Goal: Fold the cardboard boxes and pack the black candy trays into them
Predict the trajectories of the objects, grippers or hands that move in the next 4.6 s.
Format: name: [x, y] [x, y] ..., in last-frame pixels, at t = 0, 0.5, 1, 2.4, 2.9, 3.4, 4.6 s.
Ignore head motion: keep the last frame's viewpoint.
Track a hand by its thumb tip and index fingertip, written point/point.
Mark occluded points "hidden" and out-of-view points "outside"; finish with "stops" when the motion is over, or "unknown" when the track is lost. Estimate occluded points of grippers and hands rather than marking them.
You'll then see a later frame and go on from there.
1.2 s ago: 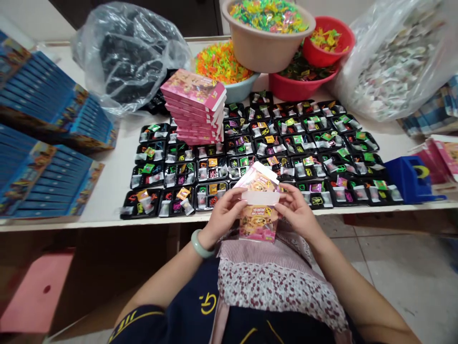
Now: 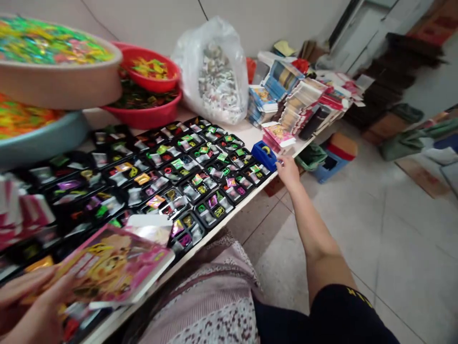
pink cardboard candy box: [149, 230] [149, 230] [149, 230] [149, 230] [160, 259] [136, 254] [164, 281]
right hand: [273, 164]/[272, 162] [279, 161]/[280, 163] [265, 175]/[265, 178] outside [124, 254]/[116, 248] [107, 265]/[106, 257] [153, 300]/[163, 243]

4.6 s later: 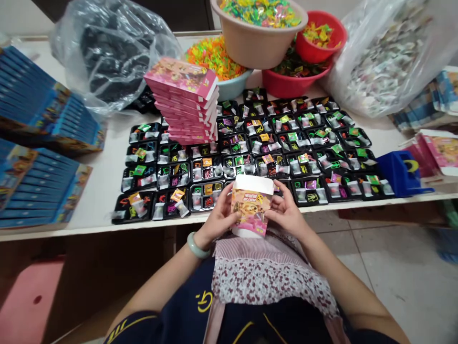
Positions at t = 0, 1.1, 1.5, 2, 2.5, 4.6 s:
pink cardboard candy box: [251, 206] [240, 209] [251, 215] [253, 221] [253, 223] [265, 182]
left hand: [243, 214]/[234, 182] [237, 200]/[234, 180] [237, 205]/[239, 198] [243, 215]/[247, 211] [242, 223]/[245, 218] [263, 168]/[258, 163]
right hand: [264, 212]/[273, 182] [256, 212]/[258, 186] [270, 211]/[264, 202] [266, 210]/[268, 209] [266, 222]/[263, 218] [396, 179]/[388, 181]

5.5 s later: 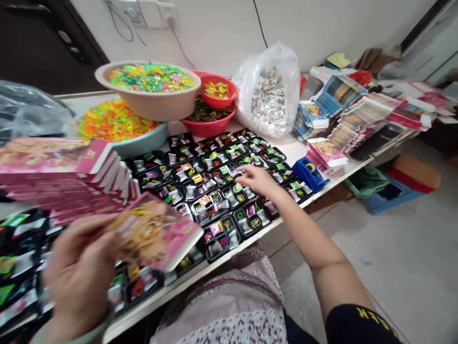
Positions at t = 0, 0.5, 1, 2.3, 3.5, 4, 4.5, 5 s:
pink cardboard candy box: [152, 234] hidden hidden outside outside outside outside outside
right hand: [236, 182]/[233, 172] [265, 168]/[261, 168] [262, 171]/[260, 169] outside outside outside outside outside

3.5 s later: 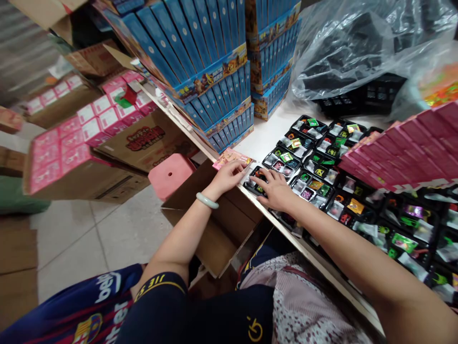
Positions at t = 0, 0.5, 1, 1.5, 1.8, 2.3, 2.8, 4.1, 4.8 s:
pink cardboard candy box: [233, 161] [233, 161] [234, 161] [233, 161] [234, 161] [234, 160] [236, 162] [239, 160] [242, 161]
right hand: [259, 198]/[251, 177] [263, 191]/[257, 175] [252, 180]/[244, 174] [260, 185]/[253, 188] [262, 195]/[254, 184] [262, 199]/[251, 182] [266, 200]/[252, 185] [260, 191]/[255, 173] [258, 192]/[253, 174]

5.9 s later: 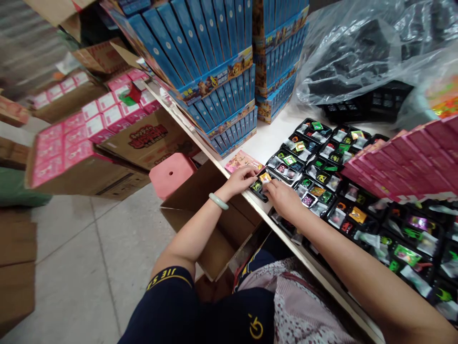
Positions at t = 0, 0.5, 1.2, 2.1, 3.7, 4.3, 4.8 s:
pink cardboard candy box: hidden hidden hidden outside outside [244, 163] [243, 161]
pink cardboard candy box: [243, 164] [244, 164] [250, 164] [251, 164] [255, 166] hidden hidden
left hand: [258, 178]/[254, 180] [259, 179]/[255, 182] [261, 177]/[257, 181] [257, 176]/[252, 179] outside/[425, 140] [251, 189]/[256, 183] [256, 179]/[257, 179]
right hand: [268, 191]/[264, 189] [266, 192]/[263, 194] [258, 181]/[259, 178] [257, 183]/[256, 174] unknown

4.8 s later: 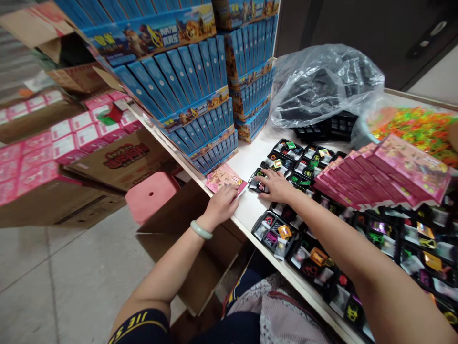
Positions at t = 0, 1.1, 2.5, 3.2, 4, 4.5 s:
black candy tray with green packet: [262, 183] [251, 186] [242, 190] [248, 192] [245, 192] [242, 192]
left hand: [238, 199]/[240, 199] [237, 183]/[232, 185] [237, 188]/[231, 189] [240, 190]/[243, 186] [243, 188]/[237, 190] [243, 190]/[236, 191]
right hand: [260, 196]/[254, 179] [254, 200]/[244, 189] [241, 204]/[236, 197] [255, 198]/[256, 196] [241, 193]/[242, 193] [245, 203]/[242, 203]

